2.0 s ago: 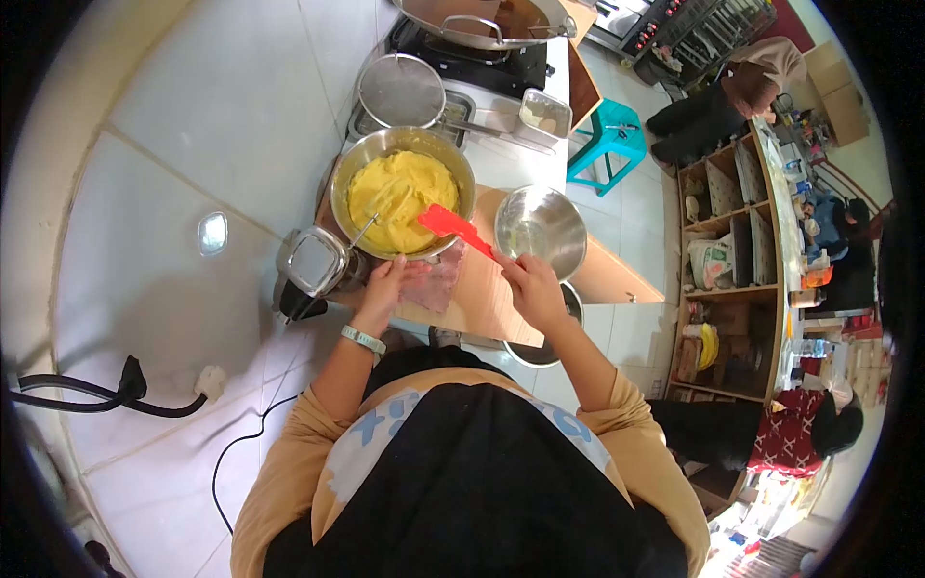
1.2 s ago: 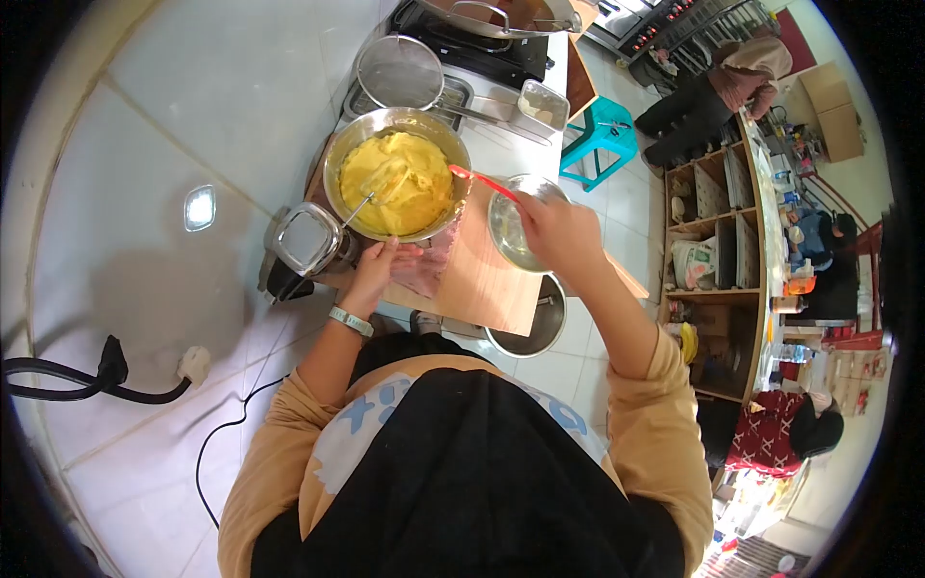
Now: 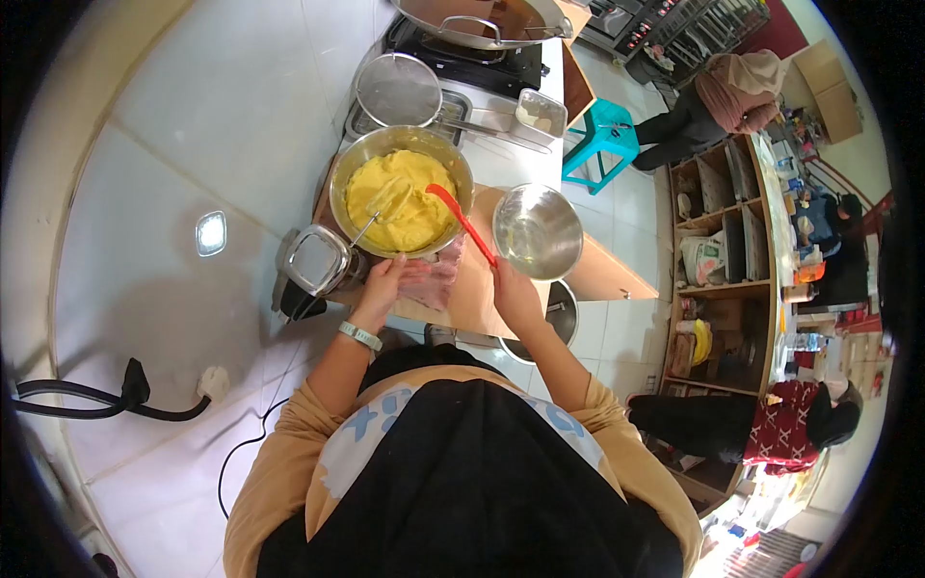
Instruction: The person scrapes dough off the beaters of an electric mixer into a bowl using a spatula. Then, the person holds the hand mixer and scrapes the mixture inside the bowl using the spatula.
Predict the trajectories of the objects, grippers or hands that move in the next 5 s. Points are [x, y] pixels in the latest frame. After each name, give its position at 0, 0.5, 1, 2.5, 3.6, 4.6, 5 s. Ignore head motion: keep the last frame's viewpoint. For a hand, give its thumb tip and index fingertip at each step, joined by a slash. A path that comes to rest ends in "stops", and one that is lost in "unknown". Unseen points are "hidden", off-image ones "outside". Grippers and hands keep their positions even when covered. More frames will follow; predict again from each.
red spatula: [462, 220] [552, 249] [544, 256] stops
black and silver electric hand mixer: [317, 267] [317, 267] [317, 267] [384, 231] [396, 201] [427, 180] [387, 217]
left hand: [405, 253]/[422, 266] [461, 413]/[479, 404] outside [385, 222]/[386, 229] [382, 158]/[397, 182] [409, 133]/[424, 160] [363, 171]/[379, 201]
right hand: [494, 272]/[497, 266] [575, 270]/[585, 271] [567, 272]/[588, 266] [456, 279]/[454, 264] [433, 243]/[429, 258] stops

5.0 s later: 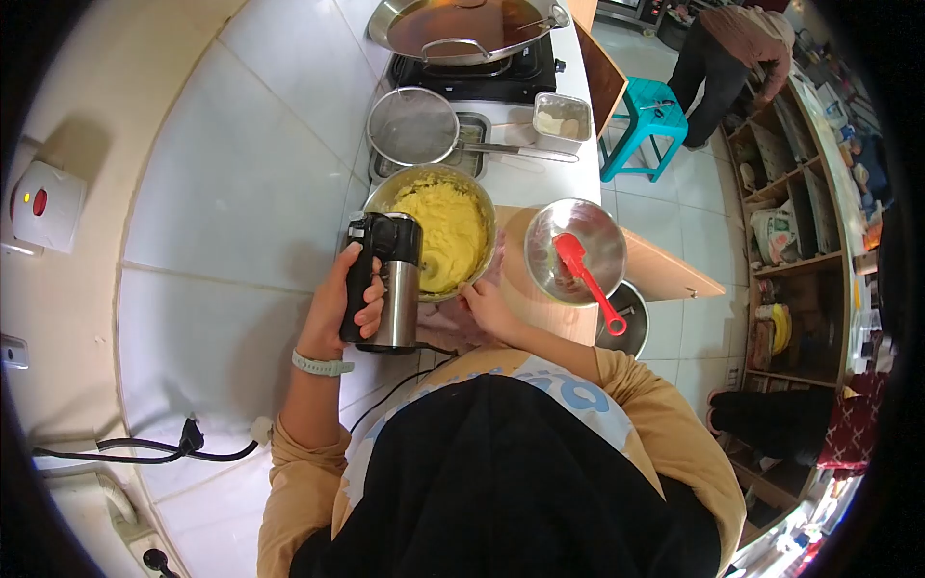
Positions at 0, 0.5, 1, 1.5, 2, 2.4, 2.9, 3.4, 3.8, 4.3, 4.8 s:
black and silver electric hand mixer: [386, 280] [387, 220] [384, 279] [387, 245] [393, 235] [391, 272] [381, 279] [390, 220] [399, 244] [363, 247] [400, 225]
left hand: [353, 244]/[374, 268] [353, 185]/[378, 204] [352, 244]/[373, 271] [346, 208]/[367, 225] [357, 203]/[380, 220] [359, 238]/[382, 260] [345, 245]/[369, 265] [351, 182]/[374, 198] [361, 199]/[379, 220] [333, 206]/[351, 229] [368, 180]/[386, 203]

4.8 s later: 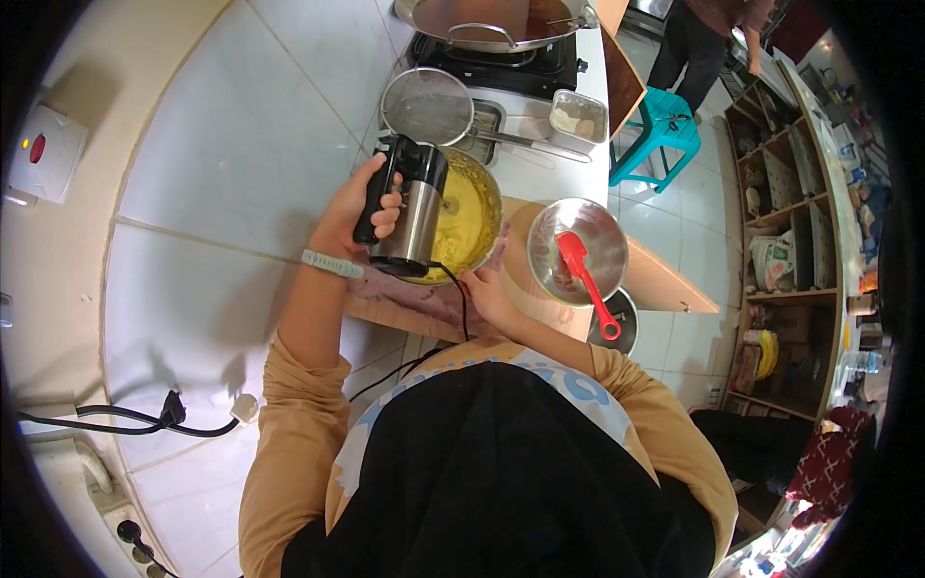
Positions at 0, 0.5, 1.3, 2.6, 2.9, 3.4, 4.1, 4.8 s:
black and silver electric hand mixer: [408, 205] [376, 230] [392, 221] [410, 225] [370, 242] [387, 189] [376, 222] [382, 238]
left hand: [380, 155]/[396, 180] [345, 186]/[363, 211] [362, 180]/[381, 204] [381, 177]/[397, 204] [339, 193]/[355, 223] [357, 143]/[375, 165] [348, 171]/[362, 197] [352, 194]/[369, 222]

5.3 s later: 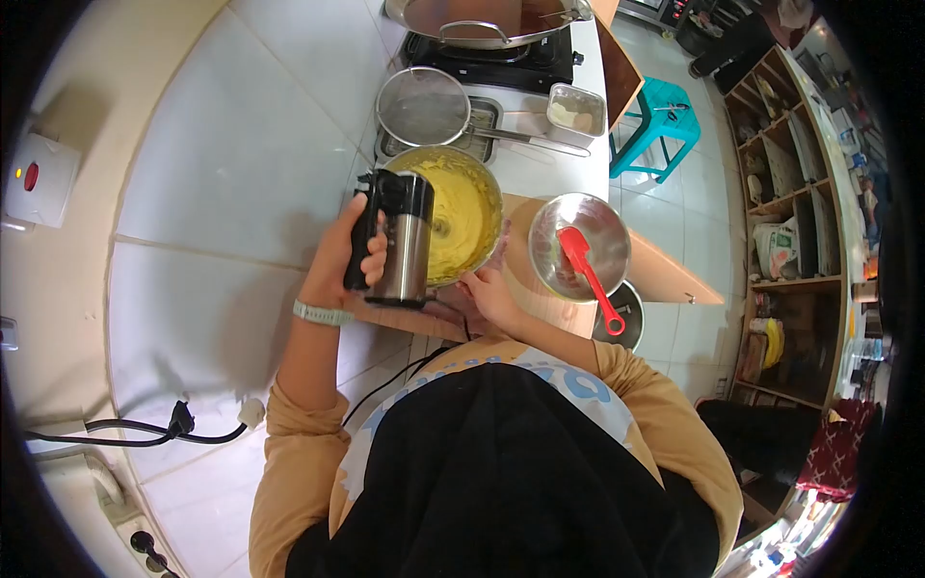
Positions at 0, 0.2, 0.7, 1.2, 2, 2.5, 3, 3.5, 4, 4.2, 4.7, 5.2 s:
black and silver electric hand mixer: [396, 237] [397, 244] [384, 243] [394, 196] [365, 233] [393, 202] [383, 228] [384, 251] [386, 237] [382, 237] [359, 235] [371, 223]
left hand: [359, 195]/[379, 220] [371, 201]/[386, 231] [348, 198]/[367, 223] [359, 150]/[380, 170] [333, 189]/[350, 214] [356, 158]/[375, 176] [354, 185]/[369, 212] [347, 209]/[369, 235] [344, 199]/[367, 221] [342, 197]/[366, 221] [315, 195]/[343, 219] [330, 191]/[352, 209]

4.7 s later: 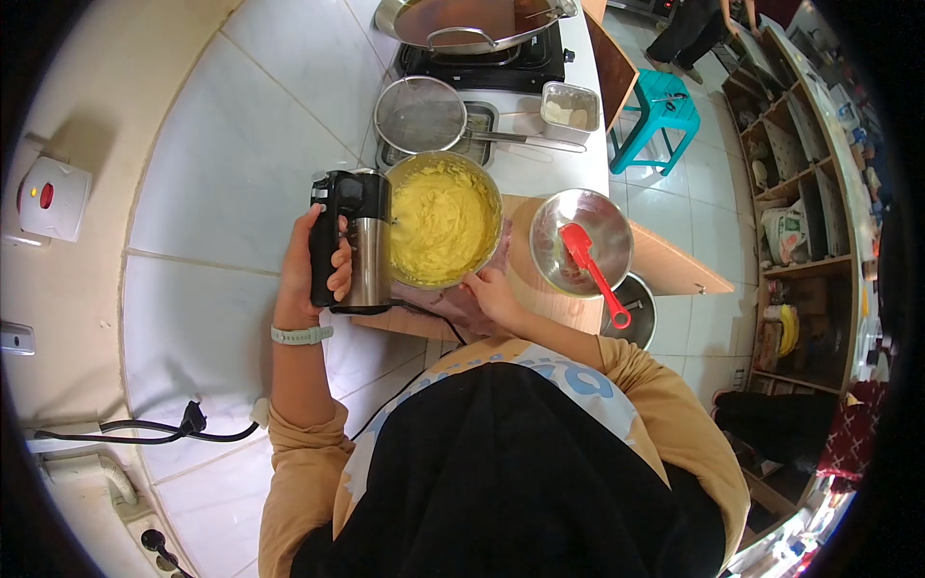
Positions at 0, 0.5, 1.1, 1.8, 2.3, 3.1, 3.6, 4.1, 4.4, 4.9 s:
black and silver electric hand mixer: [357, 240] [370, 229] [411, 221] [373, 228] [401, 206] [364, 233] [396, 218] [391, 217] [393, 232] [384, 242]
left hand: [314, 205]/[341, 226] [329, 200]/[351, 217] [375, 181]/[395, 202] [342, 192]/[359, 215] [362, 170]/[382, 188] [331, 195]/[350, 217] [361, 176]/[379, 196] [357, 183]/[377, 204] [359, 198]/[378, 219] [350, 208]/[370, 230]

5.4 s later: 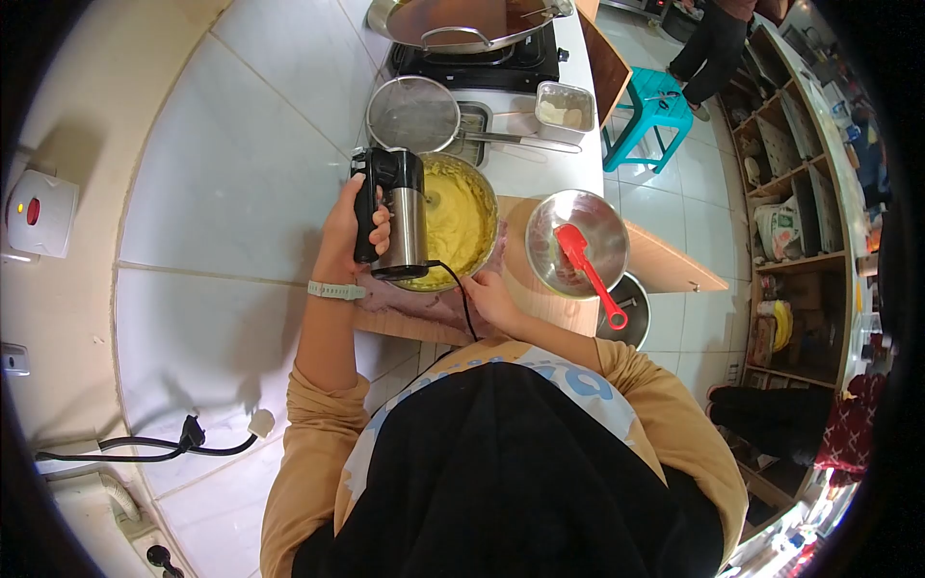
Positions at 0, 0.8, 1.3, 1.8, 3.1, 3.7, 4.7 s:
black and silver electric hand mixer: [395, 212] [385, 261] [367, 227] [393, 198] [361, 234] [379, 203] [382, 231]
left hand: [357, 174]/[378, 194] [350, 225]/[369, 248] [332, 189]/[351, 212] [363, 158]/[379, 181] [328, 193]/[343, 216] [341, 162]/[359, 182] [344, 195]/[364, 216]

